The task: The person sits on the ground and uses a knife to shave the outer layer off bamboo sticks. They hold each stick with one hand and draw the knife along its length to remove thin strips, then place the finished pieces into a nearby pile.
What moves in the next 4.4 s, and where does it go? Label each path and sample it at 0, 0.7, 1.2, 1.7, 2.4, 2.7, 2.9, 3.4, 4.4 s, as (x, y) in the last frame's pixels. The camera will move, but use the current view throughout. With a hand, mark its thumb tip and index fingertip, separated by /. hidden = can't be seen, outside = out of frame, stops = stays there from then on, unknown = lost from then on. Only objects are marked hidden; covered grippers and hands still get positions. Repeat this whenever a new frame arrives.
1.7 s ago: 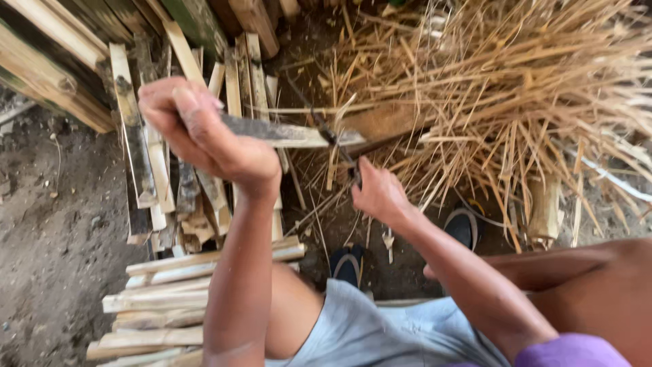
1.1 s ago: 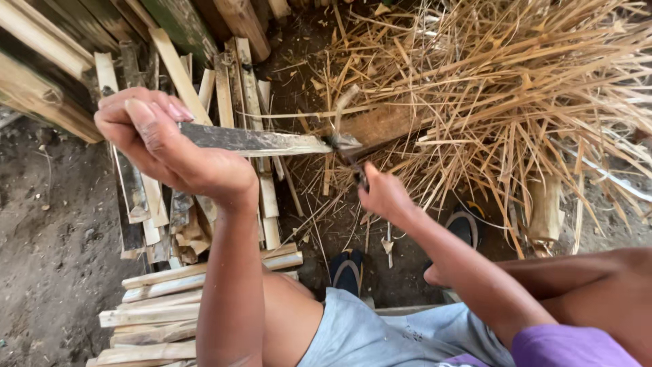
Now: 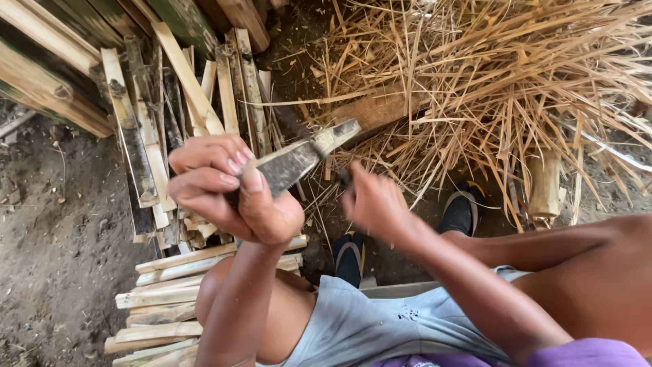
long dark-bladed knife: (306, 138) (277, 142) (286, 137) (371, 134) (282, 136) (303, 116) (346, 137) (315, 146) (320, 122)
flat bamboo slat with dark skin: (285, 165) (261, 148) (245, 138) (237, 113) (275, 140) (259, 132) (257, 133) (270, 143) (263, 123)
left hand: (245, 169)/(226, 180) (215, 138)/(198, 142) (176, 132)/(163, 132) (121, 102)/(185, 100) (176, 158)/(231, 151) (141, 146)/(200, 137) (145, 147)/(198, 142) (228, 125)/(249, 142) (184, 104)/(212, 140)
right hand: (348, 189)/(353, 175) (333, 196)/(341, 180) (342, 180)/(344, 166) (386, 177)/(391, 160) (340, 198)/(346, 185) (347, 183)/(349, 168) (362, 179)/(365, 160) (354, 197)/(364, 182) (361, 183)/(365, 174)

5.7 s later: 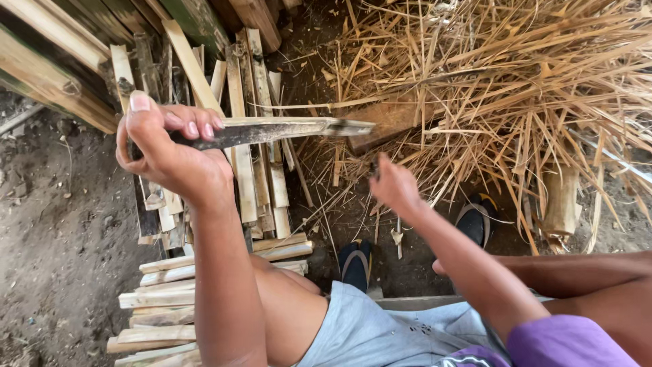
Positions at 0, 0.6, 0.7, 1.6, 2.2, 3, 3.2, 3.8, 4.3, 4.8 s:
long dark-bladed knife: (351, 145) (333, 127) (309, 126) (393, 143) (316, 116) (340, 130) (362, 128) (337, 119) (356, 138) (408, 135)
flat bamboo slat with dark skin: (260, 129) (276, 118) (276, 116) (257, 103) (268, 107) (240, 95) (230, 94) (222, 94) (226, 104) (315, 180)
left hand: (138, 105)/(171, 136) (253, 100)/(228, 102) (256, 100)/(229, 104) (215, 66)/(191, 73) (237, 69)/(214, 77) (189, 52)/(172, 58) (161, 39)/(149, 48) (167, 44)/(153, 52) (160, 52)/(152, 61) (354, 124)/(362, 134)
right hand: (379, 181)/(383, 171) (373, 199)/(382, 191) (361, 195)/(371, 183) (395, 171)/(400, 161) (354, 188)/(364, 173) (370, 177)/(374, 170) (381, 163)/(384, 149) (376, 179)/(379, 158) (383, 177)/(389, 164) (411, 178)/(416, 174)

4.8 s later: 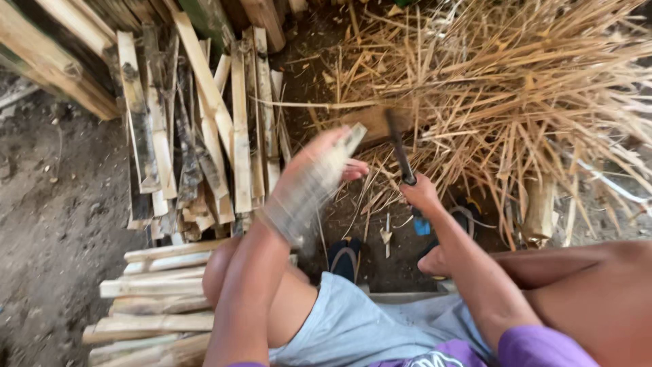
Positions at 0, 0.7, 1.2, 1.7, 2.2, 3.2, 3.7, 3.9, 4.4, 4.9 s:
long dark-bladed knife: (399, 149) (388, 158) (318, 146) (258, 128) (334, 139) (373, 156) (312, 125) (284, 147) (299, 143) (265, 133)
flat bamboo slat with dark skin: (314, 183) (298, 87) (278, 126) (267, 118) (262, 122) (257, 118) (274, 127) (268, 131) (263, 123) (256, 119)
left hand: (353, 133)/(358, 143) (313, 70)/(316, 72) (197, 97)/(210, 97) (187, 104)/(206, 105) (186, 104)/(198, 105) (153, 95)/(169, 96) (193, 119)/(211, 124) (181, 112)/(202, 120) (176, 116)/(199, 121) (153, 111)/(178, 117)
right hand: (401, 188)/(405, 186) (394, 200)/(399, 196) (349, 203)/(355, 198) (329, 190)/(337, 177) (350, 177)/(351, 165) (371, 174)/(379, 164) (338, 178)/(343, 163) (332, 195)/(334, 187) (343, 191)/(345, 174) (329, 195)/(331, 178)

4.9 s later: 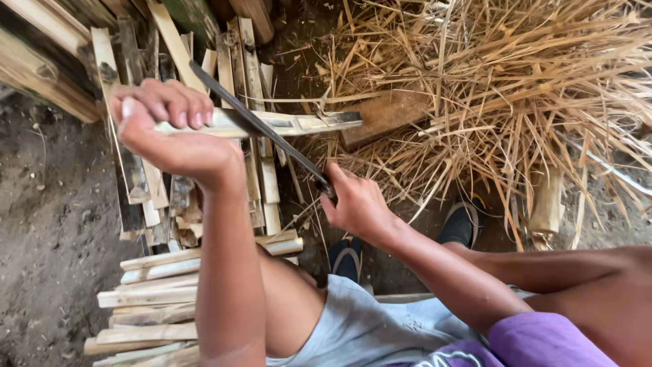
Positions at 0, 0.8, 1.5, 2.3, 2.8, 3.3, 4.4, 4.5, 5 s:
long dark-bladed knife: (267, 133) (358, 140) (386, 144) (318, 145) (320, 129) (328, 133) (321, 113) (315, 114) (329, 126)
flat bamboo slat with dark skin: (255, 124) (247, 126) (255, 124) (275, 133) (281, 122) (268, 118) (273, 98) (273, 101) (252, 95)
left hand: (140, 122)/(169, 126) (125, 103)/(164, 105) (124, 115)/(190, 108) (185, 91)/(216, 125) (221, 100)/(233, 138) (194, 84)/(214, 119) (255, 67)/(231, 65) (260, 65)/(235, 68) (223, 48)/(201, 50)
right hand: (336, 196)/(337, 178) (377, 180)/(381, 160) (398, 189)/(409, 168) (354, 196)/(359, 192) (364, 206)/(374, 192) (362, 196)/(370, 178) (369, 195)/(378, 184) (355, 189)/(367, 165) (360, 184)/(364, 170)

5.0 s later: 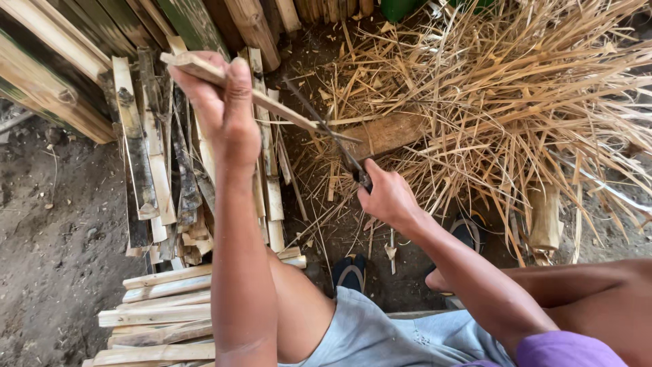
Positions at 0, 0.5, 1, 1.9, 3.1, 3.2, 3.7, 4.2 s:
long dark-bladed knife: (331, 135) (373, 149) (319, 118) (372, 154) (185, 356) (187, 356) (173, 209) (169, 185)
flat bamboo slat with dark skin: (265, 102) (259, 96) (270, 99) (261, 98) outside outside outside outside
mottled gray bamboo slat with a node: (133, 138) (133, 138) (133, 138) (133, 138) hidden hidden hidden (92, 185)
left hand: (238, 59)/(217, 61) (227, 60)/(204, 58) (242, 63)/(162, 60) (247, 57)/(203, 59) outside outside (166, 237)/(156, 232) (129, 214)/(120, 213)
right hand: (361, 190)/(365, 176) (392, 187)/(395, 176) (353, 190)/(362, 184) (389, 194)/(395, 173) (247, 345)/(237, 333) (248, 343)/(244, 329) (205, 246)/(213, 239) (205, 231)/(218, 223)

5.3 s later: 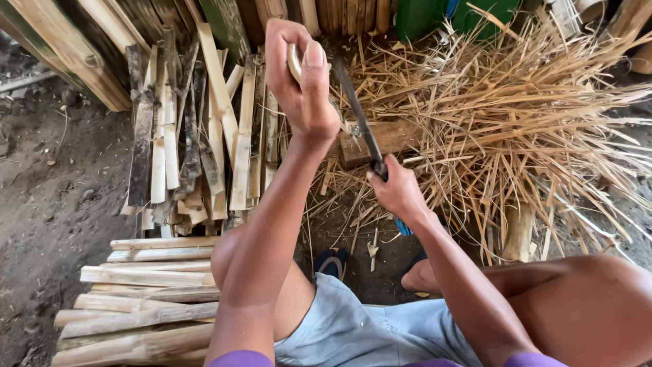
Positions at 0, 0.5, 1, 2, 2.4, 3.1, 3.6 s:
long dark-bladed knife: (359, 115) (375, 175) (332, 124) (359, 142) (353, 155) (353, 140) (345, 143)
mottled gray bamboo slat with a node: (324, 100) (319, 101) (328, 85) (325, 80) (318, 86) (336, 84) (368, 94)
left hand: (307, 62)/(310, 63) (283, 74)/(288, 70) (294, 89)/(283, 89) (285, 79)/(273, 79) (262, 73)/(259, 70) (271, 95)/(274, 88) (301, 119)/(296, 110)
right hand: (377, 184)/(382, 179) (381, 203)/(390, 195) (355, 200)/(367, 191) (375, 190)/(383, 172) (369, 198)/(377, 188) (366, 196)/(374, 195) (369, 191)/(374, 177)

